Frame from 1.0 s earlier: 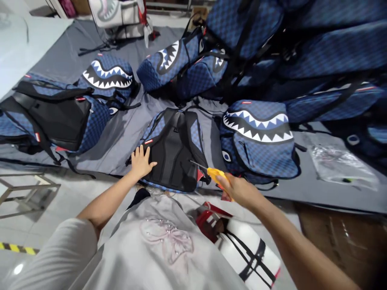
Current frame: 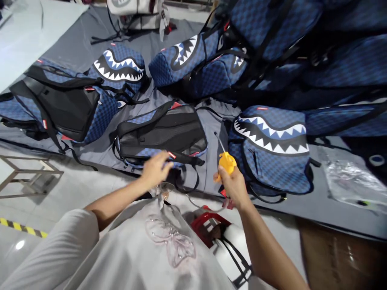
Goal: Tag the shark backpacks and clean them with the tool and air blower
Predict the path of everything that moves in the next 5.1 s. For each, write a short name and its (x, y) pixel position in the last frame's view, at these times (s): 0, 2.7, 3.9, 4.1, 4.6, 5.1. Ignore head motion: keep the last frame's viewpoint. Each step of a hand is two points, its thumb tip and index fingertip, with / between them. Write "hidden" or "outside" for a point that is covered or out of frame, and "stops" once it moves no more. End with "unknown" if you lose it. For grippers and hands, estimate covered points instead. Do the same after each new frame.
yellow air blow gun: hidden hidden (183, 207) (182, 205) (180, 194) (182, 196)
blue checkered shark backpack: (161, 137) (172, 146) (176, 148) (178, 147) (177, 147) (173, 146)
left hand: (173, 167)/(171, 158) (171, 173)/(172, 164) (146, 150)/(151, 154) (147, 151)/(152, 156) (146, 149)/(158, 158) (141, 147)/(155, 154)

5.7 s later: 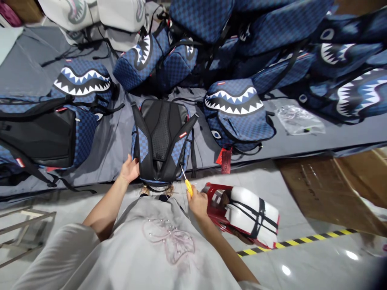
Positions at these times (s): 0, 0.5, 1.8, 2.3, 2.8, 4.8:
yellow air blow gun: (189, 188) (183, 169) (193, 183) (180, 205) (194, 192) (183, 163)
blue checkered shark backpack: (162, 141) (158, 138) (161, 134) (161, 134) (162, 133) (165, 134)
left hand: (131, 153)/(142, 155) (132, 150)/(147, 153) (136, 149)/(152, 153) (141, 150)/(150, 153) (140, 151)/(146, 153) (158, 150)/(159, 154)
right hand: (188, 190)/(190, 186) (183, 170)/(184, 166) (190, 189)/(192, 189) (176, 206)/(178, 207) (196, 190)/(188, 194) (179, 166)/(180, 165)

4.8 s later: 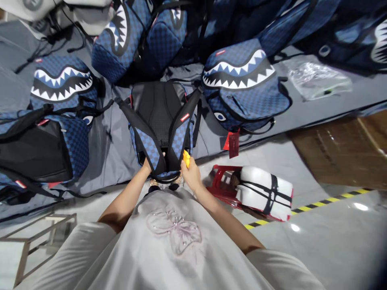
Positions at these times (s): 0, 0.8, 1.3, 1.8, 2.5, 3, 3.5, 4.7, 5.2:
yellow air blow gun: (186, 159) (195, 165) (201, 203) (202, 206) (213, 195) (226, 198) (214, 180) hidden hidden
blue checkered shark backpack: (162, 129) (159, 130) (158, 130) (157, 130) (172, 125) (187, 114) (183, 135) (200, 136) (177, 136)
right hand: (182, 162)/(183, 160) (190, 170)/(190, 168) (197, 204)/(197, 201) (200, 208)/(200, 209) (210, 198)/(208, 198) (221, 201)/(217, 200) (210, 182)/(209, 184) unknown

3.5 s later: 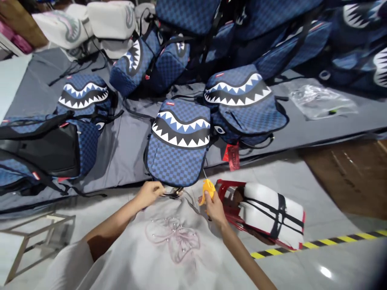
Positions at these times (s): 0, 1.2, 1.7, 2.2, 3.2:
yellow air blow gun: (208, 188) hidden hidden (205, 186) (185, 163)
blue checkered shark backpack: (179, 143) (191, 143) (172, 142) (172, 145) (185, 134)
left hand: (168, 190)/(167, 190) (197, 143)/(190, 141) (175, 132)/(171, 139) (167, 123)/(163, 132) (180, 111)/(173, 119)

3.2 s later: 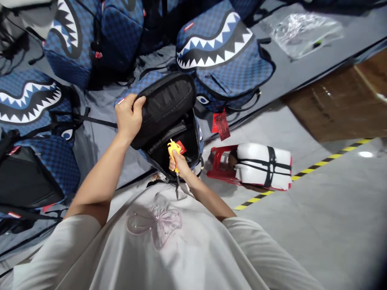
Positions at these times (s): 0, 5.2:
blue checkered shark backpack: (162, 122) (227, 18)
blue checkered shark backpack: (30, 177) (144, 139)
left hand: (145, 96)/(143, 108) (115, 149)/(116, 151)

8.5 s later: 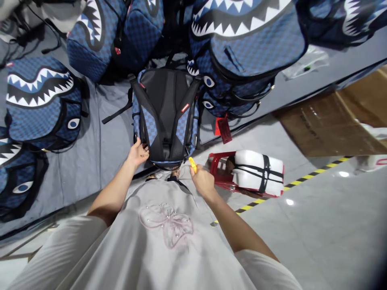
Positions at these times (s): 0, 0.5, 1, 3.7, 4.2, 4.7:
yellow air blow gun: (193, 164) (196, 161) (207, 190) (168, 166) (170, 156) (172, 147)
blue checkered shark backpack: (165, 117) (164, 116) (163, 118) (139, 120) (136, 123) (150, 120)
left hand: (138, 137)/(146, 142) (135, 138)/(151, 141) (138, 137)/(151, 142) (123, 105)/(122, 120) (117, 108)/(119, 123) (131, 102)/(130, 117)
right hand: (190, 169)/(197, 170) (195, 165)/(200, 166) (202, 188)/(205, 189) (162, 160)/(171, 160) unknown

